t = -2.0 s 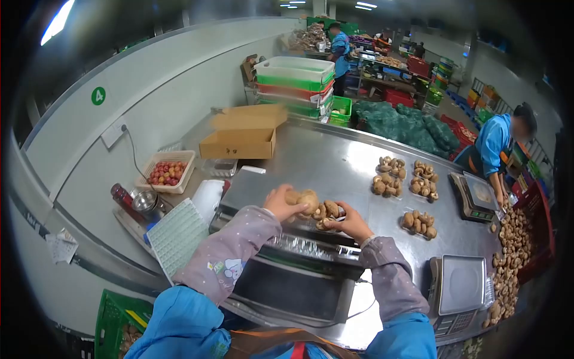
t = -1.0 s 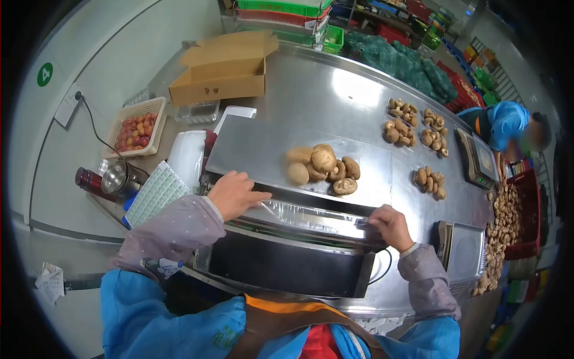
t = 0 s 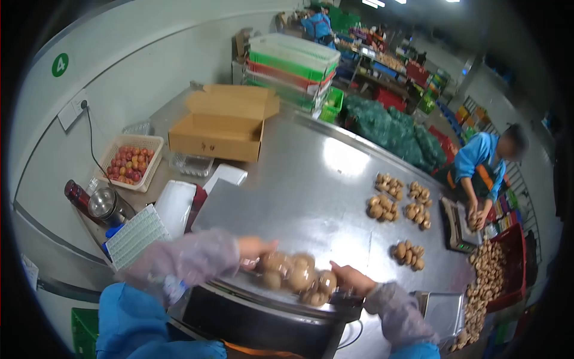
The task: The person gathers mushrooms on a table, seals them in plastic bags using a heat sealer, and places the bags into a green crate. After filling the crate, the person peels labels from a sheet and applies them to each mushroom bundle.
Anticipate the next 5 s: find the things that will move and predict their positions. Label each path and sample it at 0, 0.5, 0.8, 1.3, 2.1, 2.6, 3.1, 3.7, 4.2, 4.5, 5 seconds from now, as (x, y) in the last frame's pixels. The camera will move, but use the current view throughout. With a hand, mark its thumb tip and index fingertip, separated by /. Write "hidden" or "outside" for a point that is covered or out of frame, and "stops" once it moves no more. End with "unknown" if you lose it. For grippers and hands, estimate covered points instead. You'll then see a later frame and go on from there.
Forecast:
clear tray of brown mushrooms: (298, 276) (272, 337) (271, 339) outside outside (99, 342) (106, 336) stops
clear plastic wrap film: (300, 272) (279, 281) stops
left hand: (280, 242)/(273, 262) (241, 317)/(232, 318) (228, 308)/(222, 316) outside outside (123, 355)/(104, 343) outside/(105, 350) unknown
right hand: (332, 264)/(324, 279) (314, 330)/(316, 331) (326, 329)/(322, 340) outside outside (100, 346)/(96, 329) (113, 340)/(101, 329) outside outside outside outside

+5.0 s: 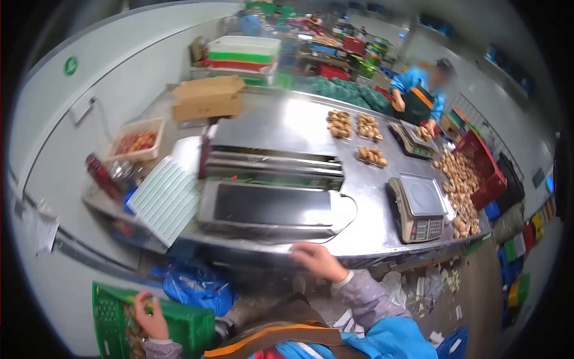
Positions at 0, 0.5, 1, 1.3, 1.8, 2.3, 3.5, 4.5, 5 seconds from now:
clear tray of brown mushrooms: (371, 157) (369, 151) (361, 174) (368, 221) (377, 229) (379, 231) (288, 136) (283, 137) (283, 137)
left hand: (154, 301)/(148, 293) (325, 205)/(319, 207) (326, 199)/(323, 199) (324, 200)/(319, 204) (373, 237)/(372, 213) (378, 236)/(365, 215) (276, 132)/(264, 113) (240, 157)/(252, 151) (241, 160)/(247, 157)
right hand: (294, 255)/(291, 250) (369, 148)/(374, 141) (359, 163)/(361, 164) (369, 208)/(372, 208) (389, 228)/(386, 216) (398, 230)/(401, 224) (307, 135)/(311, 125) (335, 162)/(326, 159) (331, 164)/(331, 165)

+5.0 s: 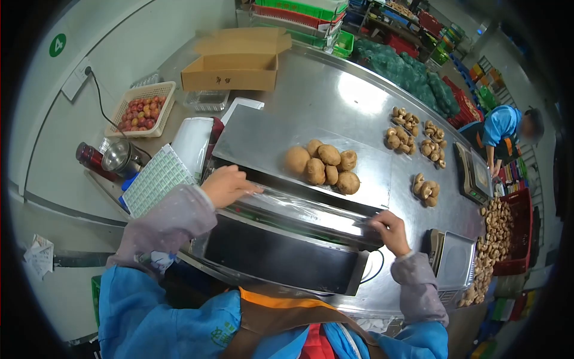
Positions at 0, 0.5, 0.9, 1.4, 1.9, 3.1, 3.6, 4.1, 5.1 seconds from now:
clear tray of brown mushrooms: (323, 167) (325, 169) (324, 184) (293, 266) (296, 271) outside (198, 325) outside hidden
clear plastic wrap film: (305, 209) (325, 161) (323, 185) (300, 202) stops
left hand: (249, 194)/(260, 190) (293, 130)/(292, 124) (298, 151)/(280, 172) (261, 248)/(249, 258) (240, 235)/(233, 245) outside/(337, 354) (207, 351)/(215, 345) outside outside
right hand: (375, 226)/(374, 227) (363, 149)/(363, 144) (358, 163)/(344, 179) (335, 256)/(337, 268) (349, 258)/(345, 270) outside/(264, 358) (182, 353)/(173, 333) outside (162, 347)/(159, 344)

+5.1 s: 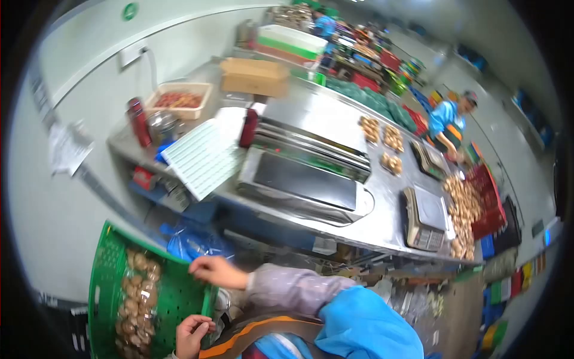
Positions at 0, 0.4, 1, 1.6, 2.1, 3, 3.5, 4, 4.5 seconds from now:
clear tray of brown mushrooms: (391, 163) (391, 163) (388, 162) (385, 221) (390, 231) (318, 179) (320, 175) (324, 172) (323, 182)
left hand: (209, 322)/(206, 331) (344, 203)/(339, 206) (352, 194)/(349, 197) (378, 208)/(372, 208) (392, 231)/(381, 212) (314, 181)/(304, 153) (318, 178)/(320, 169) (323, 180)/(318, 153) (320, 193)/(323, 164)
right hand: (200, 275)/(196, 273) (385, 186)/(384, 183) (391, 156)/(393, 156) (392, 214)/(396, 209) (397, 237)/(399, 225) (336, 190)/(341, 176) (331, 184)/(333, 171) (330, 184)/(336, 166) (326, 191)/(333, 169)

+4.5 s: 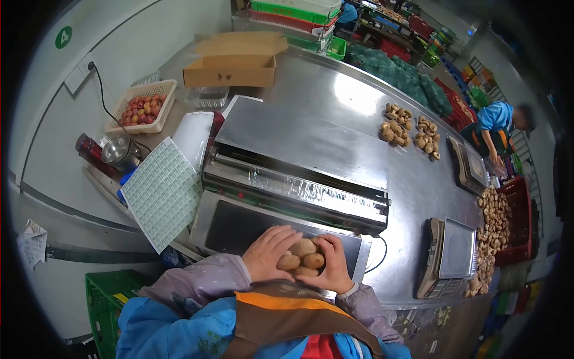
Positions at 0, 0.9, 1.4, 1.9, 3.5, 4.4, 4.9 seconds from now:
clear tray of brown mushrooms: (300, 257) (303, 257) (306, 254) (323, 142) (317, 152) (292, 249) (299, 254)
clear plastic wrap film: (305, 189) (305, 189) (305, 189) (305, 189) (319, 147) (303, 191) (303, 191)
left hand: (293, 275)/(300, 237) (291, 278)/(289, 228) (294, 272)/(288, 221) (310, 151)/(305, 116) (296, 128)/(295, 123) (264, 231)/(256, 235) (272, 223)/(265, 228)
right hand: (300, 275)/(317, 242) (309, 282)/(334, 243) (322, 272)/(343, 238) (336, 150)/(344, 136) (347, 139)/(349, 134) (340, 248)/(343, 253) (339, 246)/(342, 251)

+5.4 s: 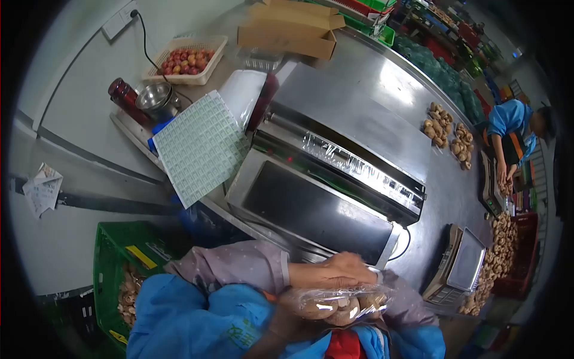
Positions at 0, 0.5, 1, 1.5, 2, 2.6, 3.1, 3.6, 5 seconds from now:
clear tray of brown mushrooms: (341, 303) (298, 297) (136, 325) (165, 324) hidden hidden hidden hidden hidden
clear tray of brown mushrooms: (435, 134) (435, 134) (435, 134) (435, 134) (435, 134) (435, 134) (426, 146) (433, 252) (422, 264)
left hand: (354, 292)/(375, 277) (301, 299)/(310, 283) (148, 344)/(142, 340) outside (163, 322)/(162, 315) (383, 240)/(377, 242) (382, 238)/(380, 240) (416, 273)/(441, 255) (429, 250)/(422, 255)
right hand: (326, 278)/(325, 268) (323, 331)/(298, 274) (125, 318)/(131, 314) (161, 322)/(162, 310) (166, 297)/(162, 289) (444, 172)/(443, 169) (434, 168)/(435, 162) (412, 272)/(419, 265) (414, 276)/(429, 266)

